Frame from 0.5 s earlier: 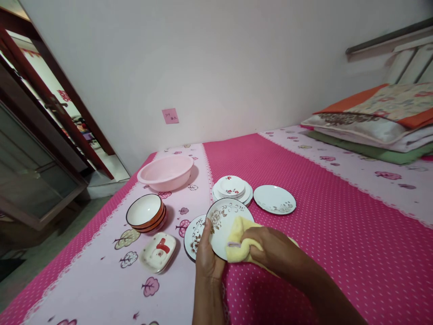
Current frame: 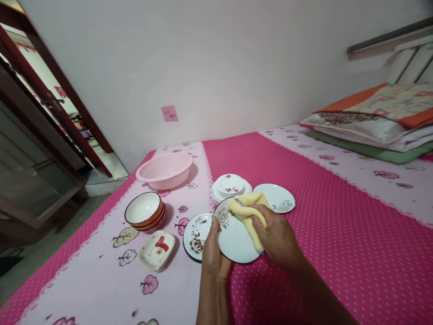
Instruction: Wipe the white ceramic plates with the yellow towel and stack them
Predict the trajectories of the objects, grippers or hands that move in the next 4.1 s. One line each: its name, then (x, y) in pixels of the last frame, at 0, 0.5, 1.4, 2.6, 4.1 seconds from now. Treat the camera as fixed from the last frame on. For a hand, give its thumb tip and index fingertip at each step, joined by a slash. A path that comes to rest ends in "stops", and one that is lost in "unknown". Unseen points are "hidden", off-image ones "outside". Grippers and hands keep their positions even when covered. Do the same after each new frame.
yellow towel: (249, 215) (226, 241) (262, 207) (262, 216) (249, 207)
left hand: (218, 215)/(227, 207) (212, 217)/(227, 215) (203, 217)/(217, 208) (220, 214)/(234, 209) (212, 214)/(224, 207)
right hand: (255, 215)/(247, 208) (239, 254)/(222, 253) (269, 207)/(262, 199) (249, 220)/(243, 215) (246, 216)/(244, 207)

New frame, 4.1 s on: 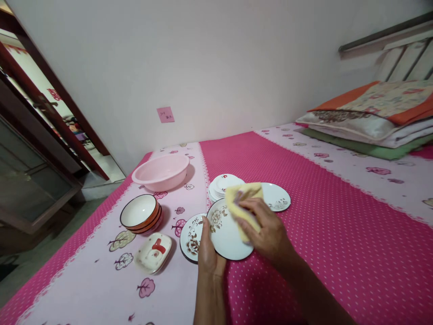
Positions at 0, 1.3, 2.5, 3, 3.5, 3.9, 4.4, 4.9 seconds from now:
white floral plate with dark rim: (231, 229) (230, 230) (234, 230) (234, 230) (240, 233) (231, 227) (224, 222) (216, 220)
yellow towel: (244, 207) (238, 226) (242, 228) (250, 219) (252, 219) (262, 232) (257, 279) (270, 219)
left hand: (208, 215)/(220, 207) (210, 214)/(225, 207) (216, 215)/(229, 207) (214, 215)/(224, 207) (217, 216)/(229, 209) (208, 218)/(221, 209) (198, 220)/(213, 209) (188, 220)/(202, 208)
right hand: (241, 216)/(239, 207) (239, 219)/(240, 221) (234, 218)/(231, 214) (241, 227)/(230, 212) (244, 224)/(233, 215) (252, 235)/(243, 228) (247, 254)/(238, 244) (278, 207)/(275, 207)

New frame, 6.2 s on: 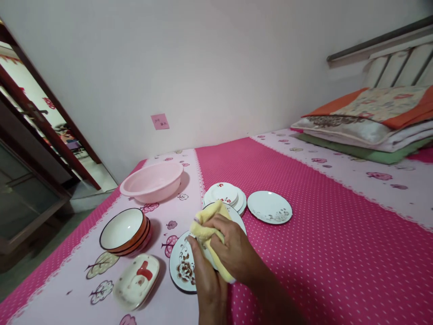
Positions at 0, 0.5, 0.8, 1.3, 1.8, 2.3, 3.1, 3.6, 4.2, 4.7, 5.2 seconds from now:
white floral plate with dark rim: (223, 233) (207, 239) (216, 241) (224, 255) (228, 268) (228, 270) (187, 243) (197, 237) (196, 263) (171, 247) (191, 225)
yellow towel: (214, 233) (233, 249) (248, 212) (218, 221) (224, 238) (233, 243) (210, 233) (219, 231) (218, 241) (194, 255) (217, 231)
left hand: (193, 236)/(205, 220) (179, 238)/(194, 223) (194, 231)/(201, 222) (207, 235)/(211, 228) (205, 237)/(220, 229) (205, 237)/(218, 229) (160, 246)/(169, 228) (179, 235)/(182, 225) (172, 239)/(179, 234) (139, 251)/(143, 239) (165, 234)/(174, 229)
right hand: (215, 238)/(201, 234) (230, 245)/(220, 245) (256, 200)/(254, 190) (223, 222)/(211, 208) (218, 237)/(216, 209) (222, 233)/(226, 225) (205, 228)/(204, 222) (212, 233)/(210, 227) (212, 240)/(208, 233) (187, 249)/(185, 245) (214, 234)/(217, 220)

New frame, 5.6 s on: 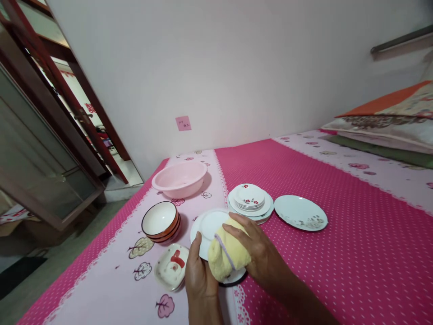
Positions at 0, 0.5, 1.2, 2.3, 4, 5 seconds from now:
white floral plate with dark rim: (214, 235) (216, 229) hidden (243, 241) (221, 236) (232, 240)
yellow towel: (229, 249) (238, 252) (257, 251) (251, 242) (241, 237) (243, 232)
left hand: (202, 231)/(208, 220) (204, 230)/(211, 218) (250, 239)/(249, 225) (233, 232)/(237, 225) (196, 235)/(209, 220) (221, 233)/(224, 219)
right hand: (246, 246)/(224, 228) (243, 248)/(234, 216) (251, 221)/(259, 195) (277, 225)/(269, 224) (239, 233)/(239, 208) (236, 253)/(216, 228)

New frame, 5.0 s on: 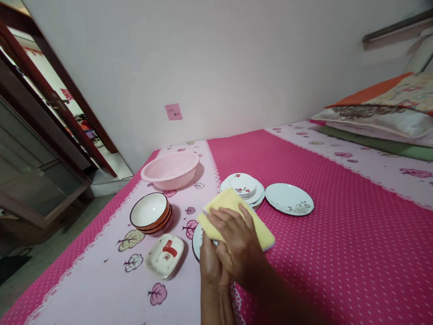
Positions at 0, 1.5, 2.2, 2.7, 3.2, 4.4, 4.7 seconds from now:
white floral plate with dark rim: (223, 228) (207, 228) (227, 218) (225, 222) stops
yellow towel: (234, 219) (230, 225) (257, 239) (260, 232) (237, 214) (230, 246) (258, 212)
left hand: (212, 222)/(215, 209) (183, 225)/(197, 211) (195, 215)/(204, 206) (195, 219)/(207, 209) (201, 218)/(213, 210) (201, 221)/(215, 216) (199, 219)/(212, 212)
right hand: (227, 241)/(206, 217) (231, 245)/(205, 221) (243, 213)/(240, 203) (248, 202)/(247, 200) (232, 222)/(229, 209) (232, 242)/(222, 243) (260, 198)/(259, 198)

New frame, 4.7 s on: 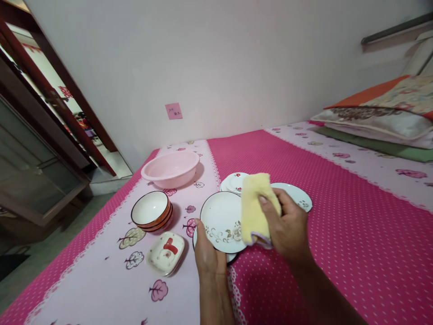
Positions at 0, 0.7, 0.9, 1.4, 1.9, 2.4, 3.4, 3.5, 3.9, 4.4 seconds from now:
white floral plate with dark rim: (225, 222) (236, 226) (231, 224) (219, 223) (219, 219) (220, 218) (221, 216) (219, 213) (268, 191) (299, 194)
yellow towel: (258, 209) (235, 220) (235, 227) (279, 228) (276, 267) stops
left hand: (200, 218)/(212, 210) (203, 217)/(218, 207) (210, 216)/(221, 212) (196, 217)/(204, 209) (195, 218)/(202, 208) (195, 218)/(202, 207) (213, 221)/(209, 212) (213, 218)/(211, 209) (223, 210)/(229, 202) (230, 210)/(237, 205)
right hand: (259, 196)/(258, 197) (234, 235)/(214, 222) (236, 247)/(218, 244) (258, 236)/(257, 240) (248, 231)/(251, 239) (244, 223)/(244, 232) (238, 222)/(237, 221) (239, 218)/(238, 217) (293, 194)/(286, 196) (321, 201)/(315, 205)

